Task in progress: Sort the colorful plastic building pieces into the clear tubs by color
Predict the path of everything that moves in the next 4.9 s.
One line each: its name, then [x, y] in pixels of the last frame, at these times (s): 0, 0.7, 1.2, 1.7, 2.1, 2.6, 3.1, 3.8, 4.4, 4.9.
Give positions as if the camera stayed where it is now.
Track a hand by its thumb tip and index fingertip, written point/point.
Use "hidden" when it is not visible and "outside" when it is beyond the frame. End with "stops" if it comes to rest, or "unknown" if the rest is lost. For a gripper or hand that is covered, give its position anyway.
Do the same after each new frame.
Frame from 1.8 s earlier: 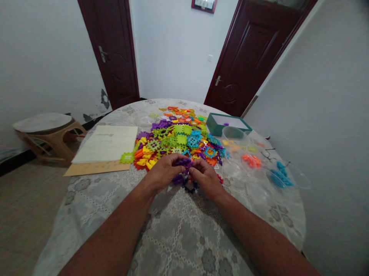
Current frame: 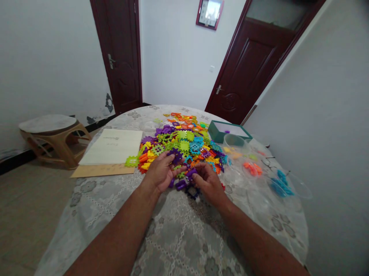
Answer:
bunch of small purple building pieces: [176, 157] [182, 159] [179, 161] [174, 161] [176, 165] [163, 155] [171, 161] [170, 156] [162, 151] [181, 160]
left hand: [177, 156]/[175, 154] [187, 164]/[187, 158] [182, 161]/[181, 156] [177, 163]/[175, 155] [180, 163]/[178, 156] [163, 155]/[157, 149] [169, 156]/[168, 153] [176, 160]/[169, 150] [164, 154]/[155, 145] [181, 162]/[177, 147]
right hand: [192, 175]/[193, 169] [184, 169]/[181, 159] [204, 162]/[201, 161] [203, 161]/[200, 161] [181, 179]/[176, 180] [184, 185]/[179, 182] [184, 179]/[187, 177] [180, 154]/[178, 155] [175, 190]/[166, 183] [194, 151]/[184, 158]

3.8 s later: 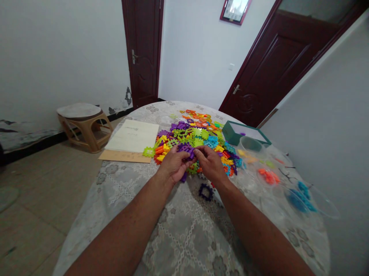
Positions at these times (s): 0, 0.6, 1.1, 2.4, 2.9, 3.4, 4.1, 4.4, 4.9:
bunch of small purple building pieces: [186, 150] [178, 145] [196, 156] [214, 158] [248, 126] hidden hidden hidden hidden
bunch of flat purple building pieces: hidden hidden hidden hidden hidden hidden [175, 171] [177, 171] [181, 176]
left hand: [192, 156]/[185, 145] [181, 147]/[173, 139] [197, 158]/[195, 142] [205, 165]/[204, 143] [189, 151]/[189, 146] [182, 147]/[184, 144] [167, 139]/[165, 135] [168, 140]/[166, 136] [177, 144]/[177, 141]
right hand: [195, 150]/[193, 150] [187, 184]/[180, 176] [210, 149]/[199, 154] [214, 149]/[211, 147] [242, 122]/[245, 122] [240, 120]/[245, 119] [181, 171]/[175, 172] [182, 172]/[180, 174] [186, 179]/[181, 180]

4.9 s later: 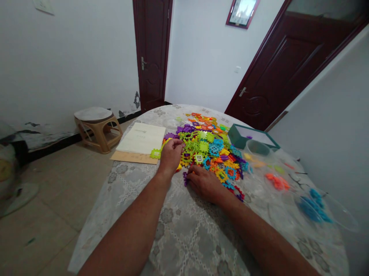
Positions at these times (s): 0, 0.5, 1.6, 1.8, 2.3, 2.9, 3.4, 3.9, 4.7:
bunch of flat purple building pieces: [186, 178] [184, 183] [205, 161] [204, 161] [209, 168] [210, 168] [206, 165] [204, 166] [210, 175]
purple square frame piece: [210, 195] [210, 195] [210, 195] [210, 195] [210, 195] [210, 195] [208, 192] [208, 185] [211, 177]
left hand: [183, 146]/[183, 144] [190, 148]/[191, 149] [208, 164]/[206, 167] [208, 163]/[205, 167] [213, 171]/[210, 167] [214, 171]/[213, 167] [208, 169]/[209, 163] [206, 168]/[206, 161] [210, 175]/[213, 167]
right hand: [191, 181]/[186, 182] [188, 184]/[184, 181] [227, 179]/[223, 173] [243, 200]/[239, 189] [240, 191]/[239, 190] [219, 183]/[215, 179] [209, 200]/[208, 198] [209, 193]/[207, 193] [216, 187]/[213, 184]

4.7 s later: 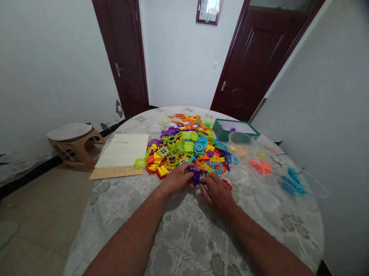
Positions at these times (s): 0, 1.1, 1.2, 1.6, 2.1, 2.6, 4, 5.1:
bunch of flat purple building pieces: [195, 175] [188, 164] [187, 164] [189, 166] [190, 165] [197, 170] [191, 165] [191, 165]
left hand: [195, 175]/[198, 167] [188, 166]/[189, 157] [188, 166]/[189, 157] [190, 168]/[191, 158] [191, 169]/[191, 159] [198, 173]/[197, 165] [193, 166]/[192, 160] [193, 166]/[191, 159]
right hand: [202, 186]/[199, 184] [207, 180]/[206, 169] [206, 181]/[204, 173] [208, 183]/[205, 174] [211, 176]/[210, 167] [207, 176]/[208, 166] [212, 164]/[214, 160] [214, 162]/[211, 158]

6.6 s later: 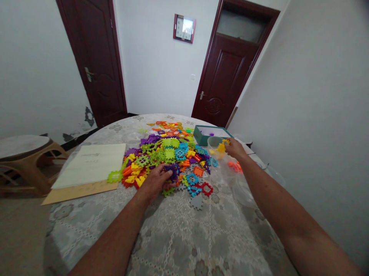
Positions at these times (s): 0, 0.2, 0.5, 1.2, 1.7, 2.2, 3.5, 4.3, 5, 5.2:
bunch of flat purple building pieces: [171, 172] [171, 171] [173, 171] [179, 170] [206, 139] [210, 130] hidden hidden hidden hidden
yellow building piece: [222, 146] [215, 152] stops
left hand: [175, 172]/[173, 169] [174, 171]/[173, 169] [175, 172]/[174, 168] [178, 174]/[178, 167] [174, 177]/[176, 177] [171, 176]/[173, 175] [173, 178]/[174, 180] [171, 177]/[173, 179] [178, 174]/[179, 167] [186, 172]/[184, 166]
right hand: [227, 146]/[225, 141] [227, 144]/[225, 140] [206, 151]/[204, 150] [181, 174]/[181, 169] [204, 143]/[206, 140] [211, 133]/[210, 132] [201, 163]/[199, 151] [195, 168]/[191, 162] [192, 169]/[193, 167] [192, 170]/[192, 169]

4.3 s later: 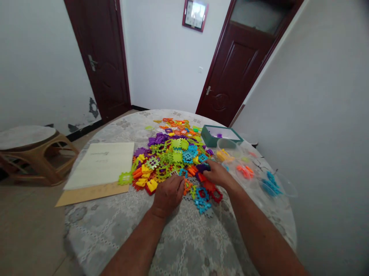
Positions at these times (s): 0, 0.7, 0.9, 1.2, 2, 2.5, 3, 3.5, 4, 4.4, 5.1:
solid purple square tile: [203, 168] [204, 171] [203, 173] [196, 178] [195, 175] [196, 175] [197, 173] [197, 173] [199, 174] [197, 174] [195, 171]
left hand: [183, 182]/[184, 183] [190, 179]/[191, 171] [198, 177]/[196, 170] [200, 178]/[196, 176] [197, 174]/[194, 174] [198, 175]/[195, 175] [198, 172]/[195, 171] [199, 172]/[196, 172] [201, 172]/[198, 171] [200, 174]/[196, 172] [196, 171]/[191, 170]
right hand: [206, 172]/[201, 165] [205, 174]/[204, 171] [205, 176]/[203, 173] [203, 176]/[199, 178] [205, 175]/[201, 178] [204, 175]/[200, 179] [204, 172]/[201, 176] [204, 173]/[202, 176] [206, 181]/[205, 169] [205, 184]/[202, 169] [204, 185]/[201, 167]

